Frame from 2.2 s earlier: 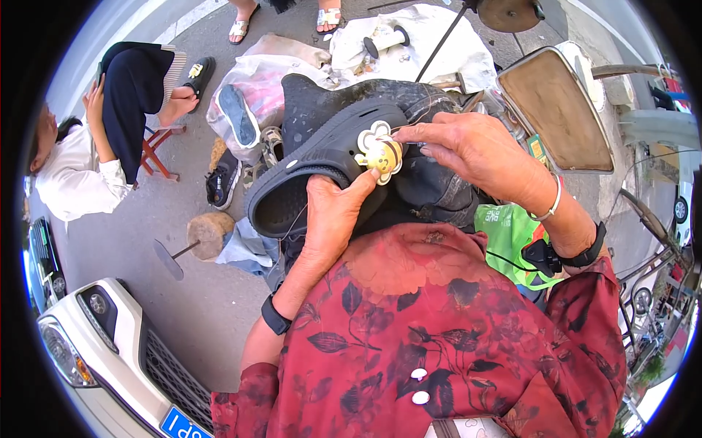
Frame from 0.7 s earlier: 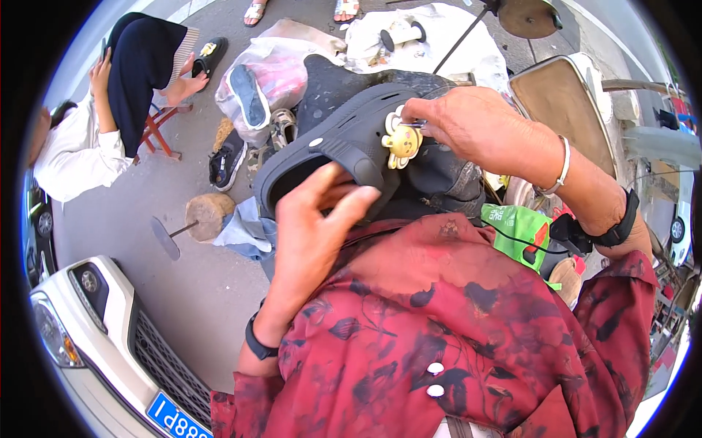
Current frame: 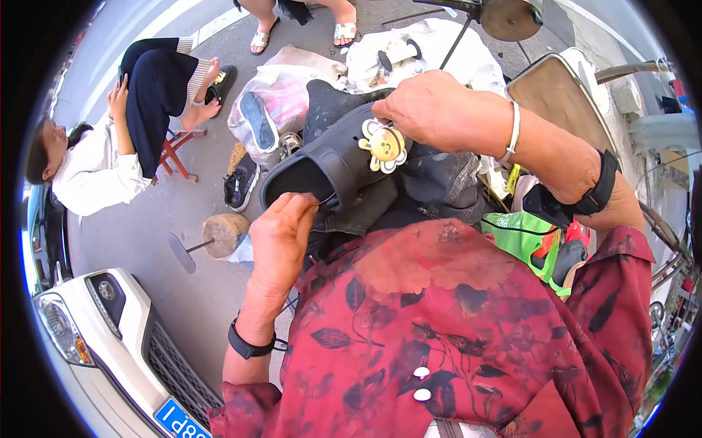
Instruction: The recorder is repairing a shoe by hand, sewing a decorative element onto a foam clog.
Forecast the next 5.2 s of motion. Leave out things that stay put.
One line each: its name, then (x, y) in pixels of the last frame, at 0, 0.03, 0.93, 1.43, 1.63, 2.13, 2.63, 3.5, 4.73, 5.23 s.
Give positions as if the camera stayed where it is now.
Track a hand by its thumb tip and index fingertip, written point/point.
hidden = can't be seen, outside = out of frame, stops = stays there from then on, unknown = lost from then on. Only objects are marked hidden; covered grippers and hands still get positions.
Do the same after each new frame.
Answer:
dark foam clog with bee charm: (342, 155) (341, 155) (336, 156) (352, 162) (352, 161) (349, 160) (349, 160) (337, 163) (347, 163) (361, 131)
left hand: (318, 213)/(316, 203) (315, 210)/(314, 201) (349, 162)/(352, 152) (360, 145)/(376, 133) (381, 137)/(390, 122) (386, 144)/(394, 131) (380, 150)/(392, 135) (399, 160)/(405, 151) (327, 213)/(319, 190) (399, 201)/(399, 163)
right hand: (408, 120)/(397, 116) (408, 119)/(400, 116) (403, 134)/(397, 124) (412, 141)/(404, 131) (418, 139)/(409, 129) (415, 141)/(404, 132) (410, 146)/(400, 137) (415, 158)/(389, 148) (415, 154)/(386, 150) (420, 159)/(394, 149)

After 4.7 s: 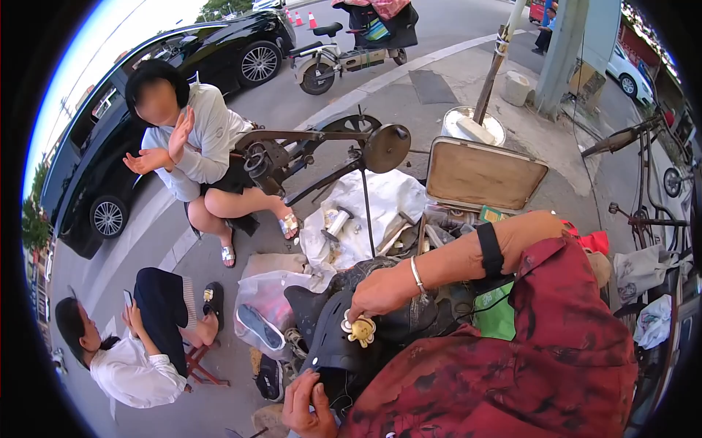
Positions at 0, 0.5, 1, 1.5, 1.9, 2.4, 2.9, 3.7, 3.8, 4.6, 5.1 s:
dark foam clog with bee charm: (338, 344) (335, 321) (339, 319) (339, 315) (337, 318) (335, 318) (333, 316) (371, 347) stops
metal stitching awl: hidden hidden hidden (390, 316) (384, 312) (377, 307) (343, 316) (349, 309) (350, 306) (352, 307) (348, 297)
tan sewing thread: hidden hidden hidden hidden hidden hidden hidden hidden (338, 327) (313, 322) (340, 308)
left hand: (337, 382)/(325, 370) (383, 352)/(369, 329) (383, 358)/(370, 331) (373, 353)/(362, 327) (378, 357)/(364, 330) (374, 355)/(361, 330) (371, 351)/(358, 328) (359, 328)/(350, 308) (355, 324)/(351, 311) (306, 316)/(308, 312) (346, 317)/(347, 301)
right hand: (376, 317)/(358, 323) (381, 318)/(363, 320) (377, 317)/(374, 317) (379, 329)/(376, 328) (389, 326)/(380, 317) (401, 312)/(379, 306) (354, 327)/(348, 328) (367, 323)/(347, 295) (365, 322)/(345, 293) (367, 319)/(369, 307) (359, 311)/(360, 299)

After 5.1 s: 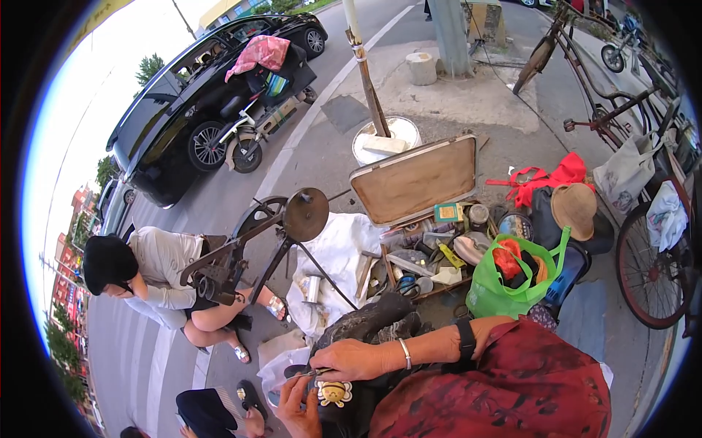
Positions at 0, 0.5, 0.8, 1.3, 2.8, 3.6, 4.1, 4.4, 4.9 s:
dark foam clog with bee charm: (332, 407) (332, 407) (332, 407) (324, 416) (316, 419) (323, 419) (325, 421) (325, 418) (323, 407)
metal stitching awl: (313, 373) (316, 397) (314, 396) (301, 362) (332, 380) (332, 380) (332, 379) (332, 371) (330, 353)
tan sewing thread: (307, 385) hidden hidden hidden (355, 420) outside outside (303, 421) (303, 421)
left hand: (316, 390)/(309, 378) (304, 389)/(307, 391) (303, 389)/(309, 391) outside/(323, 437) outside/(354, 435) outside outside outside outside/(320, 433)
right hand: (325, 381)/(325, 370) (329, 402)/(317, 392) (328, 402)/(318, 393) (303, 380)/(305, 373) (347, 388)/(338, 370) (344, 390)/(345, 378) (343, 392)/(343, 377) (342, 385)/(346, 371) (338, 366)/(338, 357)

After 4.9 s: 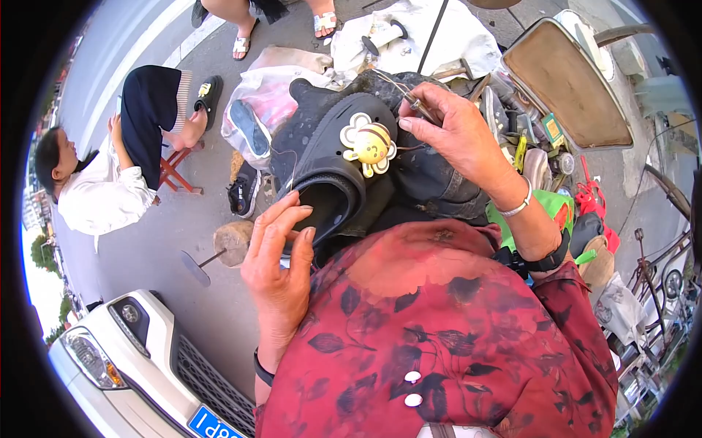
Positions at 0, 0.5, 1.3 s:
dark foam clog with bee charm: (338, 164) (337, 177) (346, 181)
metal stitching awl: (415, 103) (355, 130) (369, 144)
left hand: (308, 229)/(300, 203) (295, 195)/(298, 168) (266, 231)/(264, 215)
right hand: (409, 128)/(414, 117) (374, 172)/(359, 125) (385, 185)/(361, 137)

